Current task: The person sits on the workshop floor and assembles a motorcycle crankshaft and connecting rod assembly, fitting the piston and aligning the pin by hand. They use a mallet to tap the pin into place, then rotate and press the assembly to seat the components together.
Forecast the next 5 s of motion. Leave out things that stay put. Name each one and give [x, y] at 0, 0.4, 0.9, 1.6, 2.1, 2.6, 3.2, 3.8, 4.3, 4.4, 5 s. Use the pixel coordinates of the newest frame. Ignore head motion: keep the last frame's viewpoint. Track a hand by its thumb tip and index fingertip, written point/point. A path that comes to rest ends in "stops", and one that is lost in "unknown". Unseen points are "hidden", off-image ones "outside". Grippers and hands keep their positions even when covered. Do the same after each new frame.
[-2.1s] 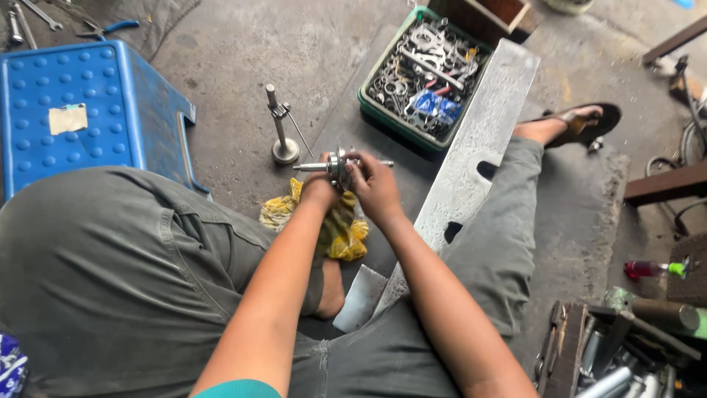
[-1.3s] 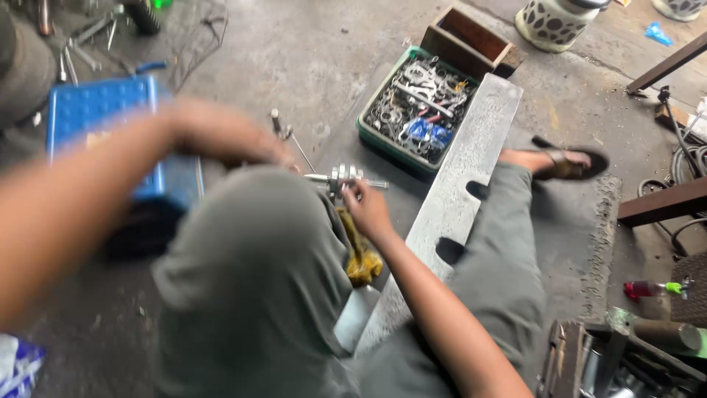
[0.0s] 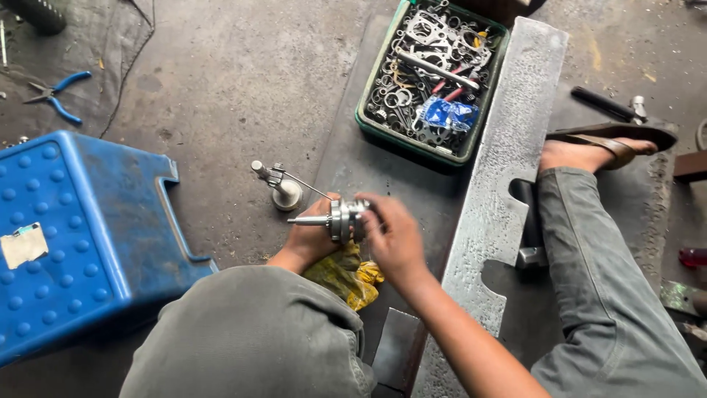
steel crankshaft with connecting rod: [348, 221] [351, 221] [345, 220] [349, 215] [356, 208] [355, 205] [359, 200] [346, 184] [349, 199] [348, 199] [338, 211]
left hand: [354, 230]/[341, 202] [310, 240]/[303, 210] [279, 215]/[266, 190] [269, 211]/[261, 177] [264, 218]/[257, 214] [312, 240]/[309, 224] [273, 256]/[265, 228] [341, 225]/[320, 190] [330, 221]/[331, 192] [327, 222]/[329, 191] [334, 231]/[324, 189]
right hand: [367, 213]/[364, 197] [404, 202]/[406, 230] [390, 223]/[390, 217] [401, 206]/[396, 218] [401, 201]/[394, 210] [409, 196]/[403, 206] [404, 215]/[395, 217] [366, 217]/[363, 217] [340, 239]/[346, 222] [341, 238]/[347, 221] [344, 219]/[337, 208]

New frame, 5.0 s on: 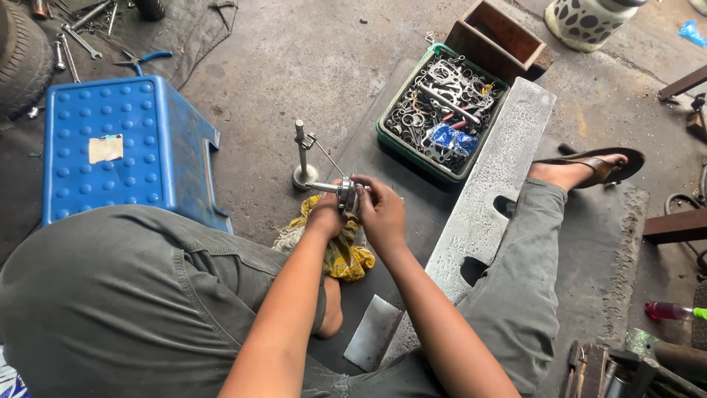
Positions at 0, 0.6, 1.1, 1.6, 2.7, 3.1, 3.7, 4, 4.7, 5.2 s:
left hand: [341, 218]/[340, 179] [348, 211]/[340, 180] [348, 210]/[342, 180] [350, 207]/[341, 179] [351, 208]/[340, 177] [351, 209]/[339, 177] [351, 205]/[339, 179] stops

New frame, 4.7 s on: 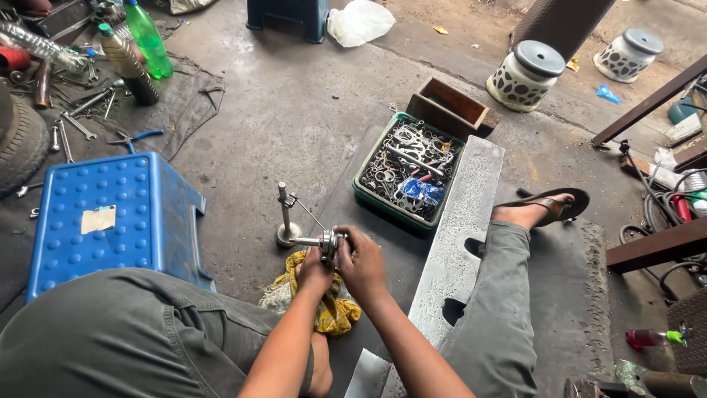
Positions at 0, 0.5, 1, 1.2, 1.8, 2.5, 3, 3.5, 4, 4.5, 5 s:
right hand: [340, 242]/[337, 233] [341, 247]/[337, 236] [340, 247]/[337, 237] [338, 250]/[335, 240] [342, 253]/[339, 242] [367, 250]/[366, 245] [370, 245]/[366, 249] [371, 241]/[371, 257] [374, 237]/[370, 254] [366, 242]/[366, 251] [367, 239]/[370, 258]

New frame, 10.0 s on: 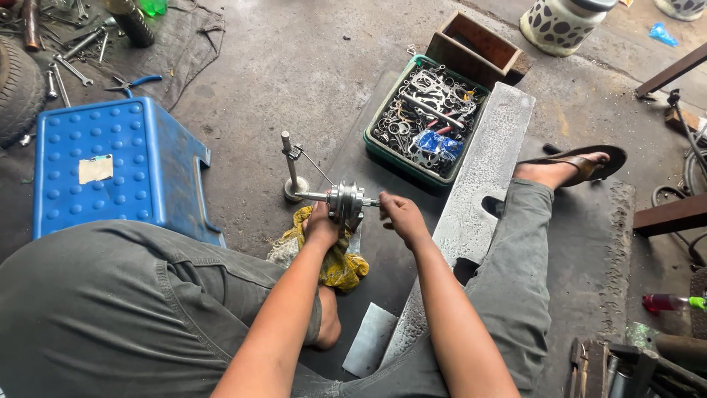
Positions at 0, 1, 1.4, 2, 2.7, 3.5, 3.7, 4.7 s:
right hand: [383, 194]/[384, 213] [384, 203]/[381, 207] [381, 200]/[380, 210] [379, 203]/[380, 207] [383, 195]/[383, 206] [381, 204]/[381, 199] [387, 191]/[380, 207] [387, 191]/[384, 211]

